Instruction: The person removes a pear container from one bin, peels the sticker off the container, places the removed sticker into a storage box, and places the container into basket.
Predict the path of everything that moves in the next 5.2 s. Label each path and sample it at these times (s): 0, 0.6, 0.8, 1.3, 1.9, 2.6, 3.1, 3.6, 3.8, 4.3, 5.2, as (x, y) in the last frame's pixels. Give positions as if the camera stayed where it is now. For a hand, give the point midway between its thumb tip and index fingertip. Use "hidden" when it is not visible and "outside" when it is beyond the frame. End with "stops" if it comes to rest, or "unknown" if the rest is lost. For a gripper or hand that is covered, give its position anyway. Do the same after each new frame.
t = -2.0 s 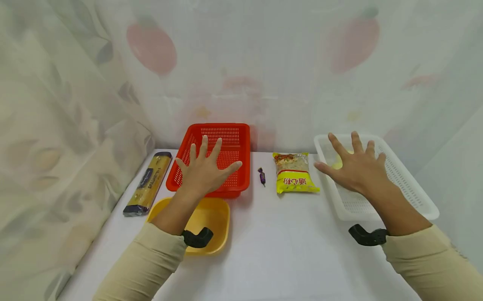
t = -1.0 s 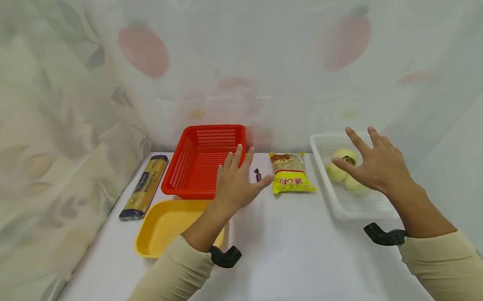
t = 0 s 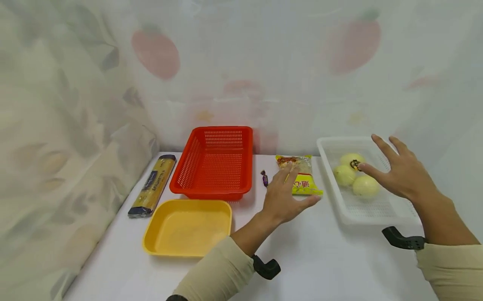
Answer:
left hand: (305, 181) (329, 194) (335, 199) (345, 204) (348, 208) stops
right hand: (365, 151) (374, 152) (375, 154) (376, 155) (383, 150) (381, 152) (375, 162) (373, 172) (372, 176) (370, 179) (373, 176)

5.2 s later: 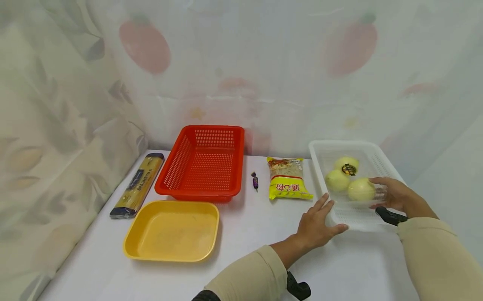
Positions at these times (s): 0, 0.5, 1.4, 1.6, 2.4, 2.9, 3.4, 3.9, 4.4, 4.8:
clear plastic container of pears: (349, 178) (353, 176) (359, 172) (359, 172) (344, 176) (325, 183) (308, 193) (296, 202) (285, 212) (278, 222)
round black and gold sticker: (349, 170) (353, 167) (359, 162) (359, 161) (343, 165) (326, 171) (308, 181) (298, 193) (287, 203) (278, 213)
left hand: (336, 214) (336, 214) (325, 192) (323, 186) (310, 169) (295, 171) (277, 180) (267, 188) (256, 202) (250, 210)
right hand: (363, 181) (370, 179) (379, 177) (380, 177) (370, 182) (350, 189) (330, 198) (321, 199) (307, 207) (297, 217)

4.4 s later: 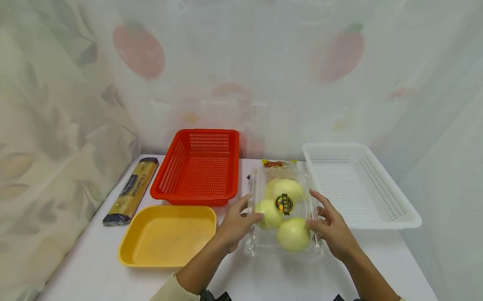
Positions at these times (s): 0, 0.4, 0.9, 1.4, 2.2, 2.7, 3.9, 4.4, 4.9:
clear plastic container of pears: (282, 212) (276, 223) (272, 232) (272, 237) stops
round black and gold sticker: (284, 204) (276, 214) (272, 224) (270, 228) stops
left hand: (254, 203) (248, 212) (246, 223) (247, 230) (248, 234) stops
right hand: (304, 207) (294, 218) (289, 226) (286, 232) (286, 232) (288, 227) (278, 213) (267, 215) (265, 217)

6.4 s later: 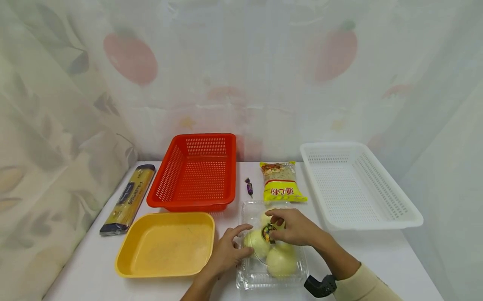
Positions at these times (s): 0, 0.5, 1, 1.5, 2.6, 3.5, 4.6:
left hand: (248, 240) (248, 240) (248, 240) (248, 240) (248, 240) (248, 241) (221, 237)
right hand: (262, 227) (261, 227) (262, 231) (263, 231) (268, 226) (273, 225) (272, 226)

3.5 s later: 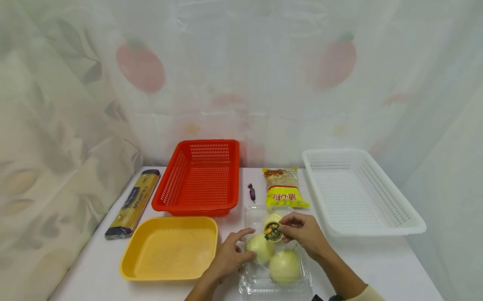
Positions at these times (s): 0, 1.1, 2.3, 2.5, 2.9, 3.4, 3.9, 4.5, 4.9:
left hand: (250, 245) (224, 240) (160, 239) (153, 239) (137, 240) (123, 244) (128, 248) (133, 253) (133, 254)

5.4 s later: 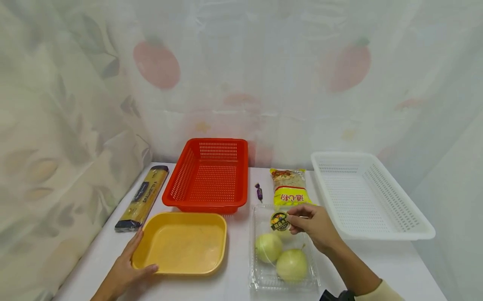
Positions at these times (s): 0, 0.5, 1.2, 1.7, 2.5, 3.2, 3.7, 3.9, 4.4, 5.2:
round black and gold sticker: (280, 222) (266, 217) (232, 217) (204, 216) (171, 223) (176, 232) (182, 238) (181, 241) (182, 245) (182, 247)
right hand: (283, 218) (270, 213) (233, 213) (206, 212) (171, 217) (176, 227) (182, 235) (181, 238) (182, 242) (185, 245)

